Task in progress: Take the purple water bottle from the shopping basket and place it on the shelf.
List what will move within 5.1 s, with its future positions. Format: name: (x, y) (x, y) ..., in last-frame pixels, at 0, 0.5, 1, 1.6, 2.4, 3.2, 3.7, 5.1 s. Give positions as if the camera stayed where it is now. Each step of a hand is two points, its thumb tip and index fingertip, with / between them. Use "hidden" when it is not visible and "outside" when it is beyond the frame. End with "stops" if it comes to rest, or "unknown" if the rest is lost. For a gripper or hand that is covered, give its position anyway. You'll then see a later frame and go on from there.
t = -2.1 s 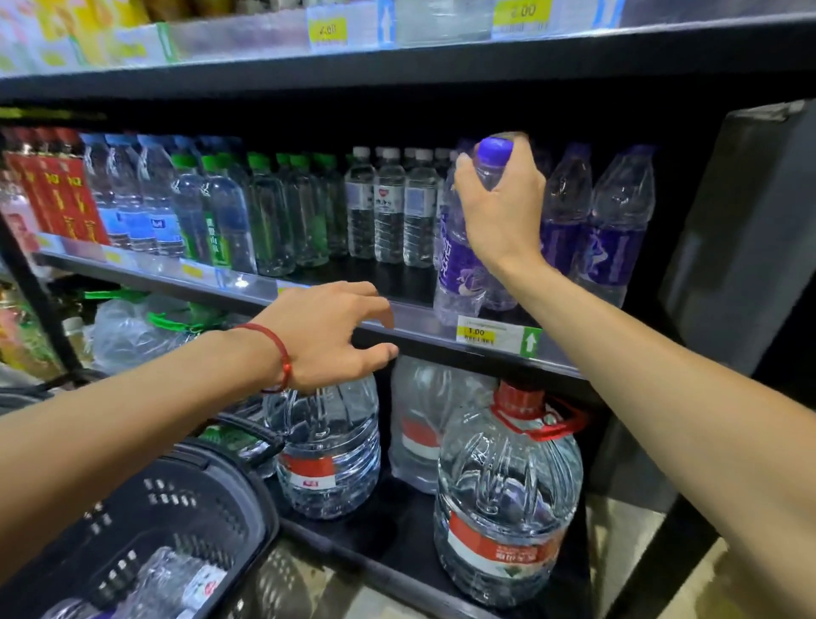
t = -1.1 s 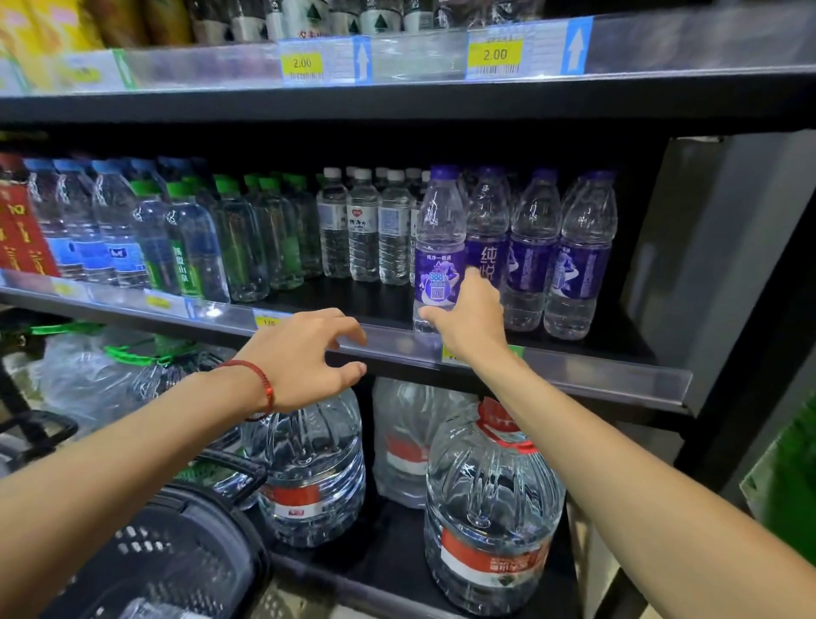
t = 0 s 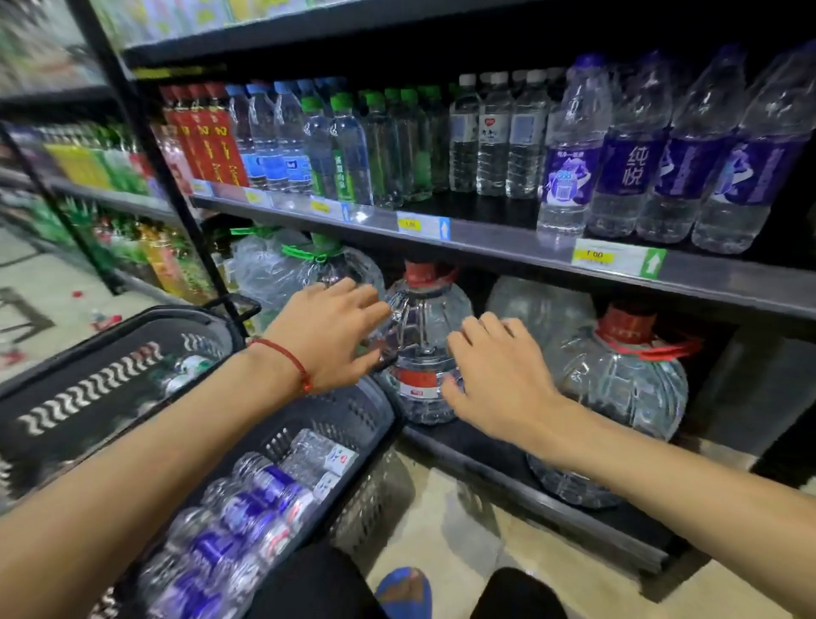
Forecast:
purple-label water bottle: (274, 485) (274, 485) (274, 485) (274, 487) (298, 457) (291, 428) (317, 408) (743, 368)
purple-label water bottle: (245, 514) (245, 514) (245, 514) (245, 514) (258, 521) (270, 522) (281, 515) (515, 326)
left hand: (382, 348)/(370, 323) (248, 475)/(244, 448) (208, 498)/(206, 476) (202, 514)/(196, 499) (245, 525)/(258, 490) (255, 532)/(276, 485) (260, 526)/(285, 486) (564, 327)/(529, 298)
right hand: (449, 377)/(468, 365) (321, 448)/(341, 433) (268, 475)/(290, 464) (270, 513)/(301, 490) (294, 465)/(314, 428) (279, 406)/(299, 404) (315, 358)/(321, 368) (754, 266)/(748, 291)

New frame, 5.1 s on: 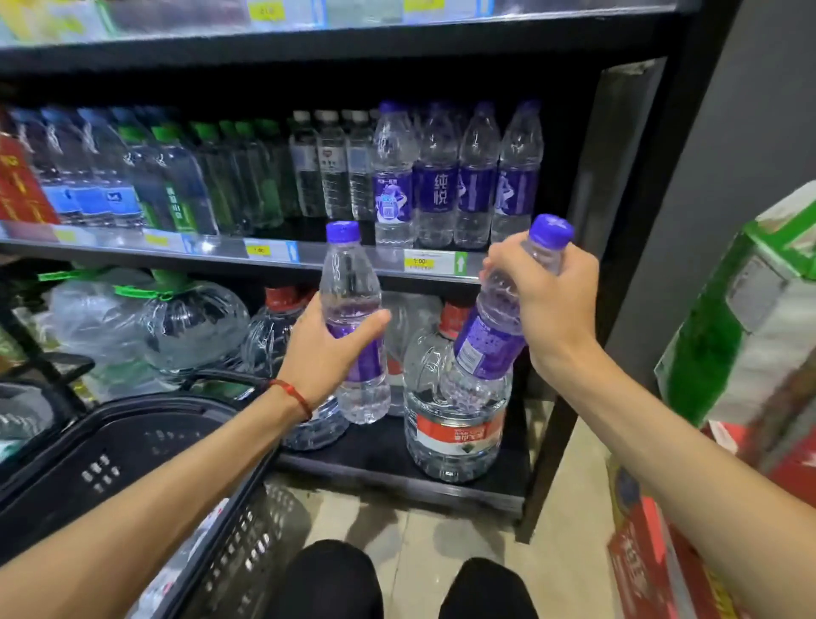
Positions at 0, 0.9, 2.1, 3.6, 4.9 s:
purple-label water bottle: (497, 325) (442, 172) (432, 179) stops
purple-label water bottle: (354, 325) (340, 219) (345, 235) (492, 186) (502, 175)
left hand: (392, 319)/(367, 301) (368, 218)/(364, 199) (376, 223)/(370, 207) (514, 214)/(495, 168) (516, 199)/(480, 154)
right hand: (494, 255)/(495, 272) (439, 115)/(442, 132) (404, 229)/(444, 212) (541, 264)/(554, 250) (545, 276)/(550, 267)

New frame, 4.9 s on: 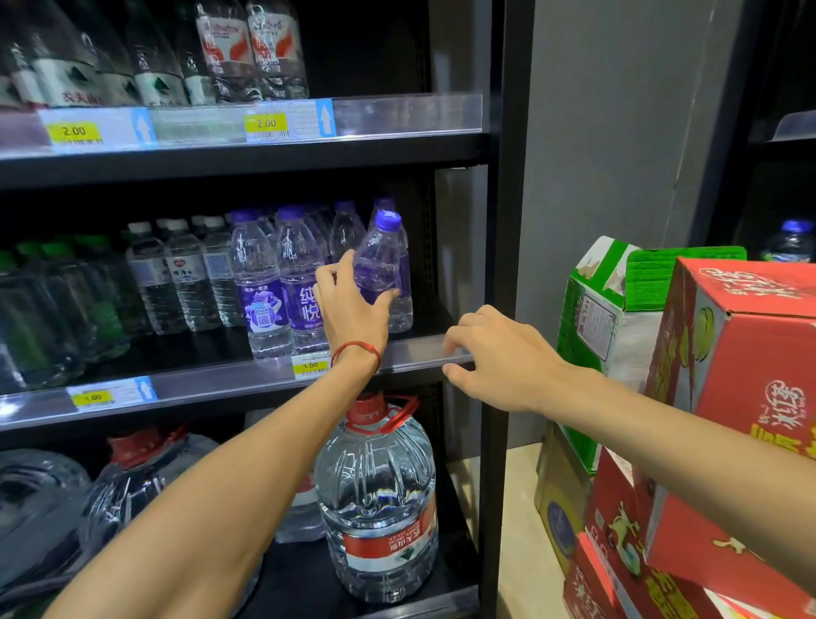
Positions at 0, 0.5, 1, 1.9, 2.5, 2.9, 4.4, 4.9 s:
purple-label water bottle: (376, 268) (353, 266) (351, 262) (345, 278) stops
left hand: (394, 287)/(350, 251) (372, 275)/(329, 260) (362, 285)/(323, 259) (194, 548)/(174, 498) outside outside outside outside
right hand: (441, 359)/(443, 348) (447, 365)/(446, 348) (447, 361)/(444, 345) (257, 497)/(276, 476) outside outside outside outside

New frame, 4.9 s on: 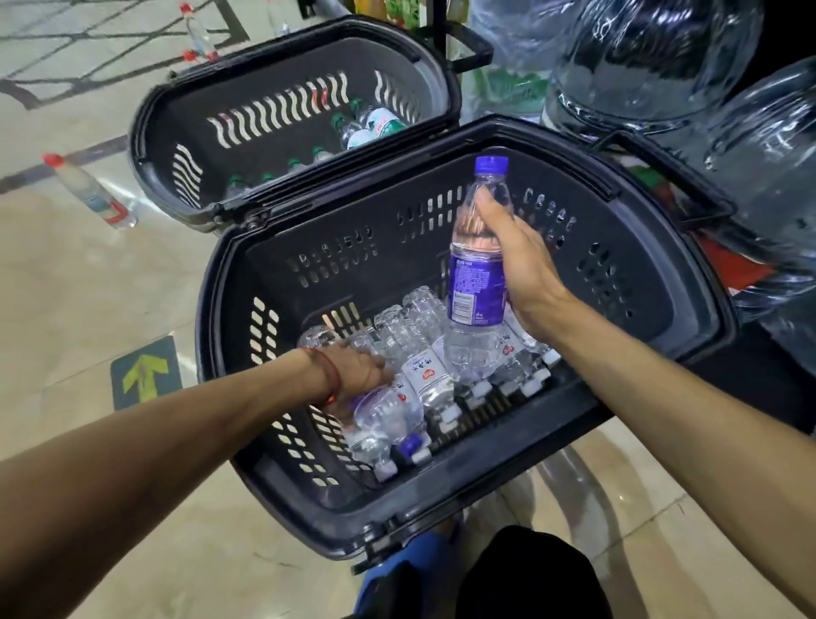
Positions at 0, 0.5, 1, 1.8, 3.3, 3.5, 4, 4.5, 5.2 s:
purple-label water bottle: (386, 411) (432, 280) outside hidden hidden hidden hidden hidden hidden
purple-label water bottle: (478, 271) (653, 207) outside hidden hidden hidden hidden hidden hidden
left hand: (354, 425)/(393, 375) (460, 324)/(436, 276) outside unknown
right hand: (472, 195)/(457, 227) (681, 63)/(637, 135) outside unknown

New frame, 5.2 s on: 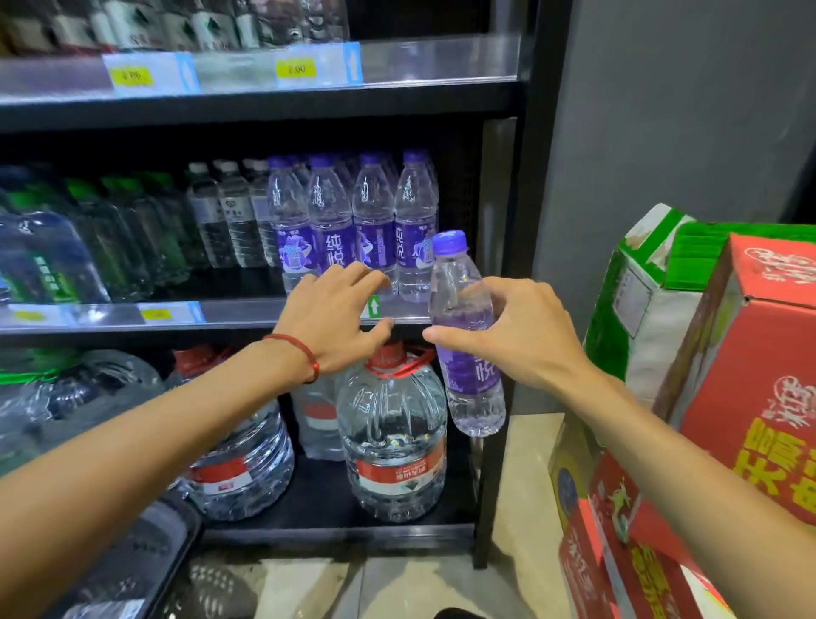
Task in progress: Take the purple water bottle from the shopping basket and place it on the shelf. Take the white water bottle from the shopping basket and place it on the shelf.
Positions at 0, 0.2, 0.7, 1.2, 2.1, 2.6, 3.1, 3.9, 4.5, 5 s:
purple-label water bottle: (465, 334) (452, 290) (446, 207) (454, 228) (453, 223) (455, 227) (455, 227) hidden hidden hidden
left hand: (393, 319)/(380, 288) (379, 330)/(365, 300) (381, 314)/(379, 291) (372, 299)/(376, 282) (377, 300)/(380, 282) (332, 344)/(326, 321) (192, 478)/(181, 444) outside outside outside
right hand: (424, 324)/(455, 309) (416, 290)/(451, 278) (412, 221)/(447, 180) (435, 219)/(459, 204) (433, 234)/(483, 205) (354, 361)/(381, 347) (249, 466)/(280, 447) outside outside outside/(129, 615)

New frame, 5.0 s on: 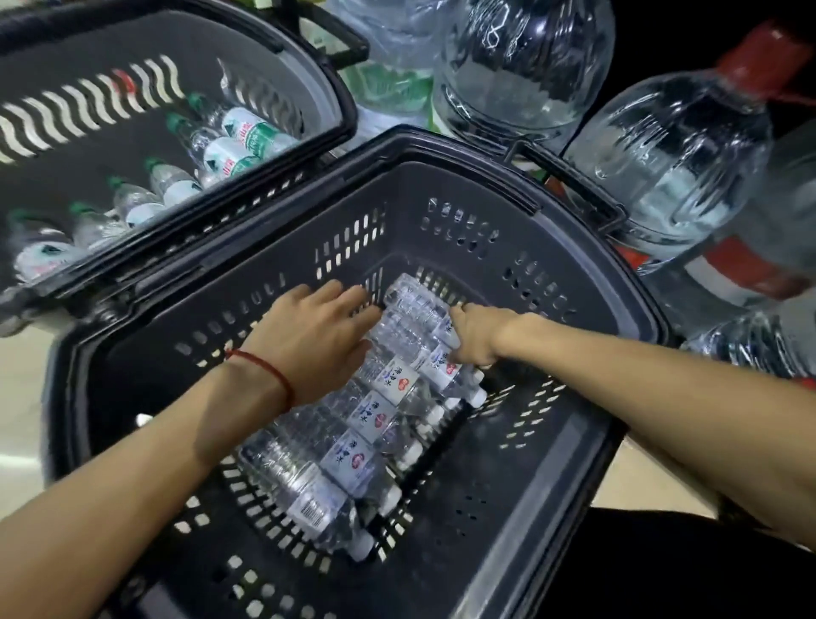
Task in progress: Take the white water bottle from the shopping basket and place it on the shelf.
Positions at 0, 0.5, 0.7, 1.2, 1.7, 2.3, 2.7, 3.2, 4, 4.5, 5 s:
white-label water bottle: (430, 315) (430, 317) (432, 321) (436, 325) (456, 302) (486, 293) (521, 310) (527, 318) (524, 282) (740, 285) outside
white-label water bottle: (425, 355) (425, 355) (425, 355) (425, 355) (425, 355) (425, 355) (437, 361) (439, 348) (418, 281) (540, 227) (794, 214)
left hand: (377, 337)/(376, 313) (379, 338)/(386, 309) (377, 335)/(387, 305) (370, 339)/(377, 316) (384, 355)/(391, 334) (395, 357)/(402, 338) (430, 368)/(439, 329) (424, 367)/(437, 324) (422, 313)/(381, 272) (540, 290)/(496, 235) outside/(762, 215)
right hand: (456, 349)/(462, 324) (438, 341)/(462, 306) (442, 352)/(463, 325) (443, 363)/(461, 331) (451, 318)/(481, 267) (488, 300)/(528, 256) (499, 319)/(540, 265) (512, 327)/(542, 270) (506, 288)/(525, 258) (726, 260)/(765, 211) outside

